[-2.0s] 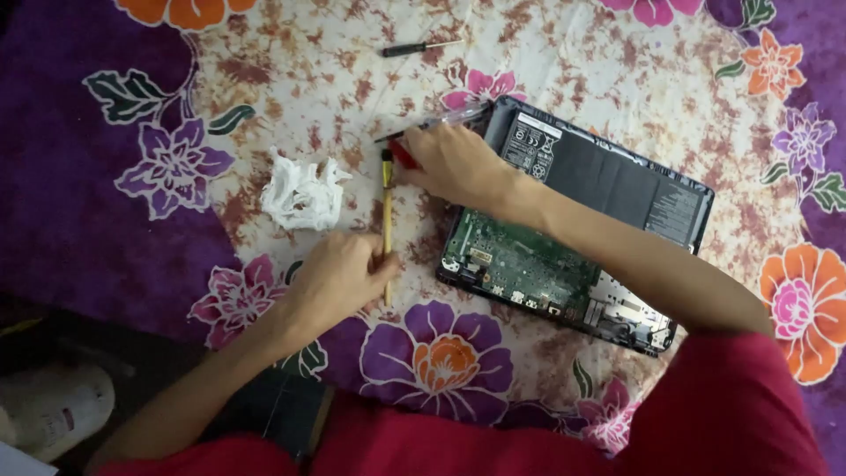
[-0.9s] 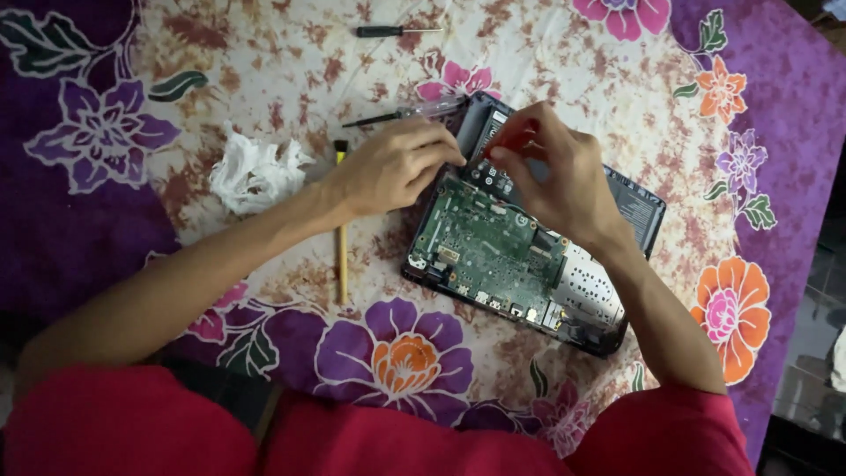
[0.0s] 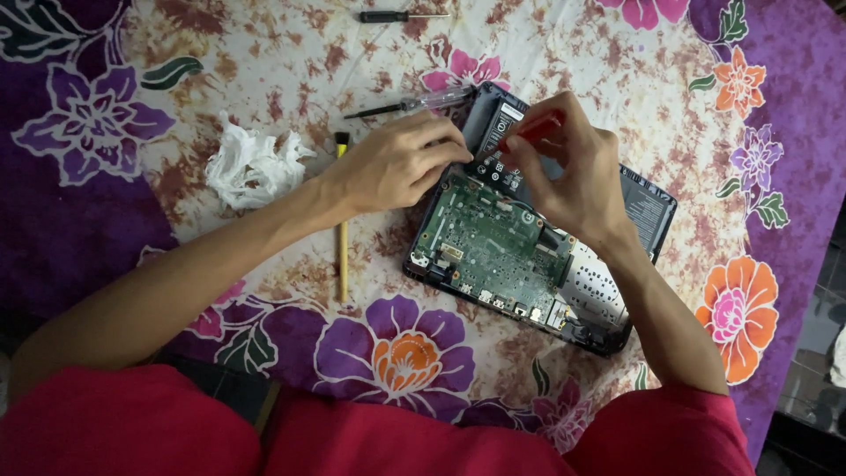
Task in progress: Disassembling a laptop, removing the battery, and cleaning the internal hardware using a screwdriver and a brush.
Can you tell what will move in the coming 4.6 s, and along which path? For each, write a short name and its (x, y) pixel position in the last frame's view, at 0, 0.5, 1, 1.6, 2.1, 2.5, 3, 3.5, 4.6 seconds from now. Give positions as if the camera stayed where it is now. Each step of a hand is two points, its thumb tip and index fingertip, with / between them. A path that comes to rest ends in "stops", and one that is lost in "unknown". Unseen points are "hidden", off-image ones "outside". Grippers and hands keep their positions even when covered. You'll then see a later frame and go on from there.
left hand: (450, 158)/(461, 160) (451, 157)/(460, 160) (446, 159)/(468, 158) (444, 161)/(468, 156) (447, 156)/(467, 149) (499, 159)/(510, 124) (506, 163)/(510, 127) (491, 164)/(492, 148) (521, 173)/(505, 143)
right hand: (504, 143)/(517, 123) (494, 149)/(507, 132) (531, 114)/(539, 120) (534, 132)/(542, 132) (496, 145)/(509, 132) (504, 157)/(508, 140) (522, 157)/(507, 154) (517, 170)/(499, 159) (530, 155)/(518, 138)

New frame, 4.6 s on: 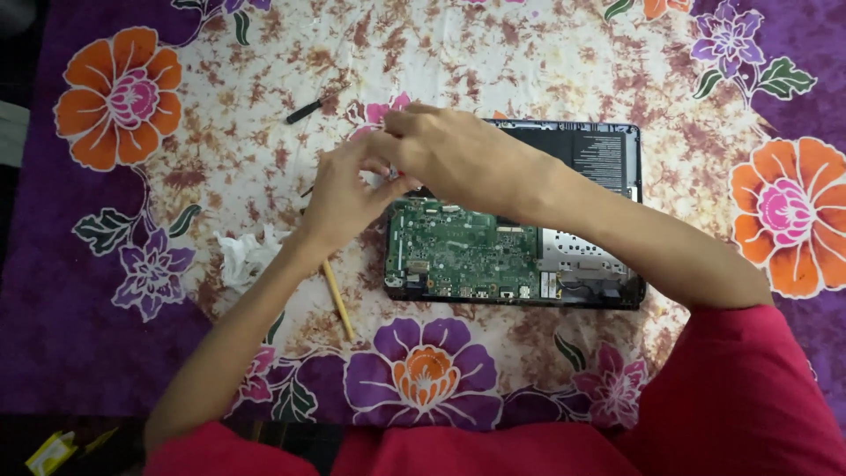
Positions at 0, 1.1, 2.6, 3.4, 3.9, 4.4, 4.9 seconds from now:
red-handled screwdriver: hidden hidden (485, 158) (545, 143) (676, 191) (686, 181) (689, 180)
left hand: (422, 177)/(402, 160) (428, 183)/(406, 167) (428, 180)/(425, 178) (482, 176)/(476, 155) (482, 197)/(479, 193) (481, 197)/(478, 197) (563, 198)/(577, 171)
right hand: (408, 163)/(392, 155) (410, 175)/(416, 171) (497, 156)/(492, 148) (575, 111)/(550, 117) (684, 182)/(684, 182) (700, 166)/(700, 172) (694, 200)/(693, 197)

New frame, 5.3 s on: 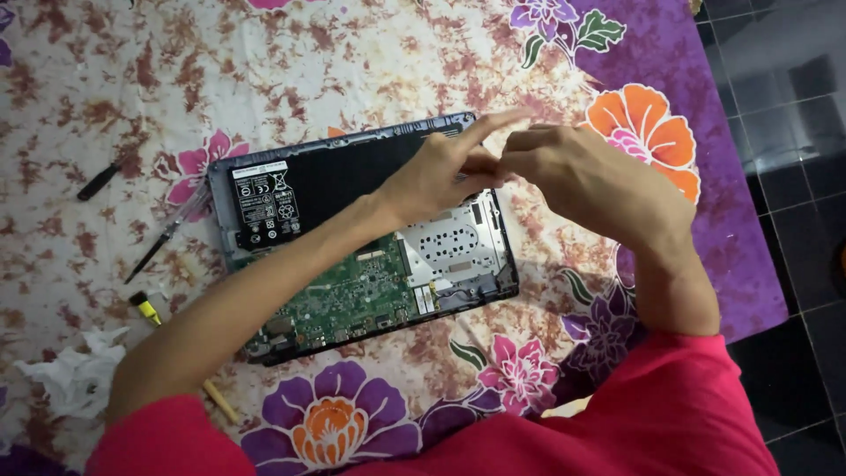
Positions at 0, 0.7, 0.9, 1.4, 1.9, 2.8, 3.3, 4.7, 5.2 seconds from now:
red-handled screwdriver: (502, 172) (493, 168) (497, 170) (496, 169) (494, 166) (501, 168) (501, 163) (512, 144) hidden
left hand: (502, 187)/(519, 112) (503, 192)/(507, 159) (504, 198)/(508, 173) (503, 194)/(503, 174) (497, 180)/(509, 167) (502, 194)/(503, 172) (497, 179)/(505, 158) (488, 163)/(495, 143) (360, 173)/(370, 149)
right hand: (539, 163)/(507, 179) (522, 169)/(484, 168) (507, 186)/(508, 160) (508, 181)/(508, 162) (515, 174)/(497, 161) (502, 187)/(520, 173) (510, 175)/(508, 155) (522, 139)/(547, 132) unknown

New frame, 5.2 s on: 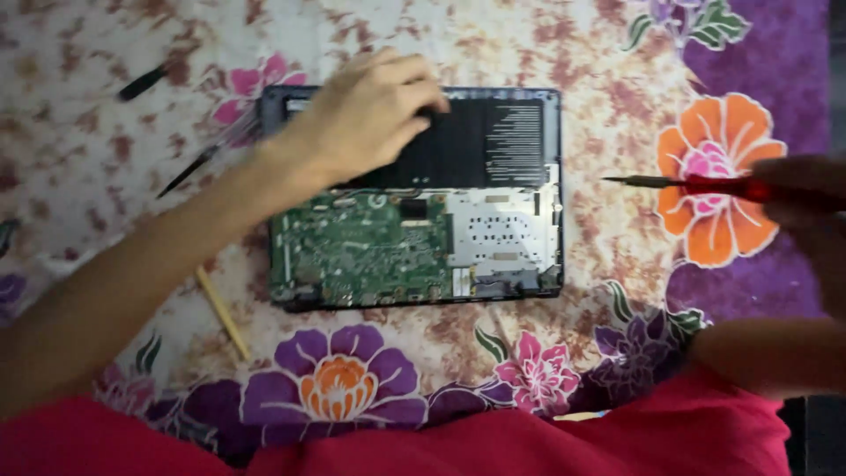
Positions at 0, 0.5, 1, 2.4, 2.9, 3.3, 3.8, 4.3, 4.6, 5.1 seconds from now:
red-handled screwdriver: hidden hidden (663, 176) hidden (235, 191) stops
left hand: (426, 132)/(444, 108) (361, 195)/(387, 103) (335, 198)/(362, 129) (307, 201)/(311, 179) (342, 190)/(346, 186) (336, 191)/(337, 191) (338, 188)/(346, 185) (336, 186)/(341, 184) (335, 186)/(347, 184) (330, 179)/(343, 177)

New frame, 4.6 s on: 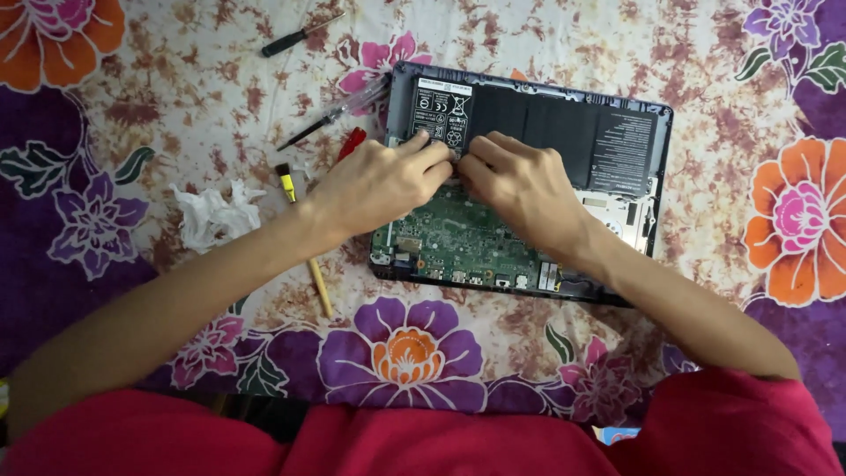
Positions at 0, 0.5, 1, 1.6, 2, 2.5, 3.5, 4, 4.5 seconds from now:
black laptop battery: (531, 131) (531, 131) (531, 131) (531, 131) (534, 132) (543, 131) (565, 100) (563, 91) (336, 54)
left hand: (429, 164)/(441, 163) (430, 155)/(440, 155) (431, 160)/(438, 164) (420, 151)/(432, 149) (387, 120)/(413, 105) (402, 117)/(414, 76) (433, 99)/(453, 72) (402, 42)/(402, 4) (229, 132)/(239, 110)
right hand: (470, 169)/(476, 176) (472, 161)/(475, 171) (472, 160)/(478, 176) (486, 168)/(488, 170) (632, 208)/(633, 110) (623, 210)/(632, 103) (672, 129)/(660, 115) (744, 26)/(736, 53) outside

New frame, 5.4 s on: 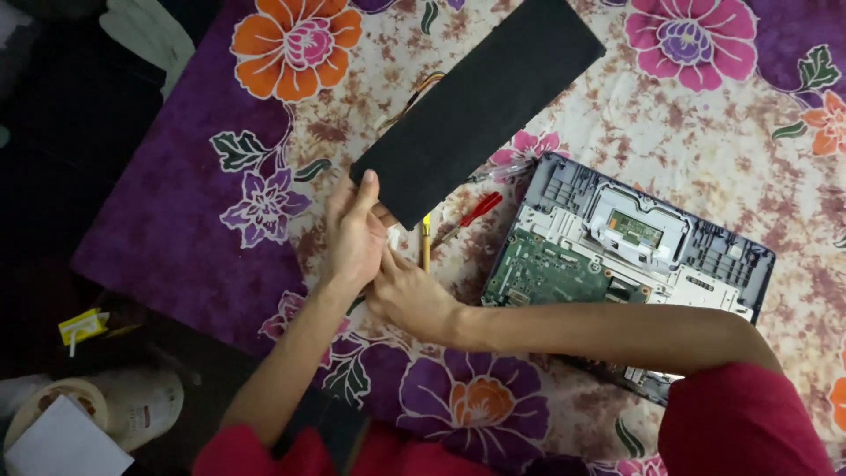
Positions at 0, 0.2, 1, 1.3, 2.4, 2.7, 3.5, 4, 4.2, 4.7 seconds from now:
black laptop battery: (478, 108) (486, 104) (492, 146) (496, 144) (495, 149) (507, 136) (494, 146) (493, 137) (503, 131) (530, 194)
crumpled white tissue: (395, 243) (402, 248) (492, 108) (495, 92) (585, 57) (425, 181) (570, 36) (604, 19) (635, 46) (668, 172)
left hand: (369, 171)/(378, 167) (367, 178)/(378, 173) (393, 205)/(409, 193) (395, 203)/(412, 192) (397, 198)/(413, 190) (398, 205)/(409, 184) (393, 203)/(406, 178) (392, 202)/(406, 178) (391, 204)/(402, 179) (392, 196)/(427, 198)
right hand: (379, 285)/(371, 275) (391, 293)/(390, 291) (478, 153)/(467, 152) (476, 136)/(479, 130) (566, 94)/(563, 80) (470, 176)/(466, 166) (572, 64)/(562, 41) (587, 85)/(573, 65) (634, 76)/(647, 43) (677, 183)/(690, 189)

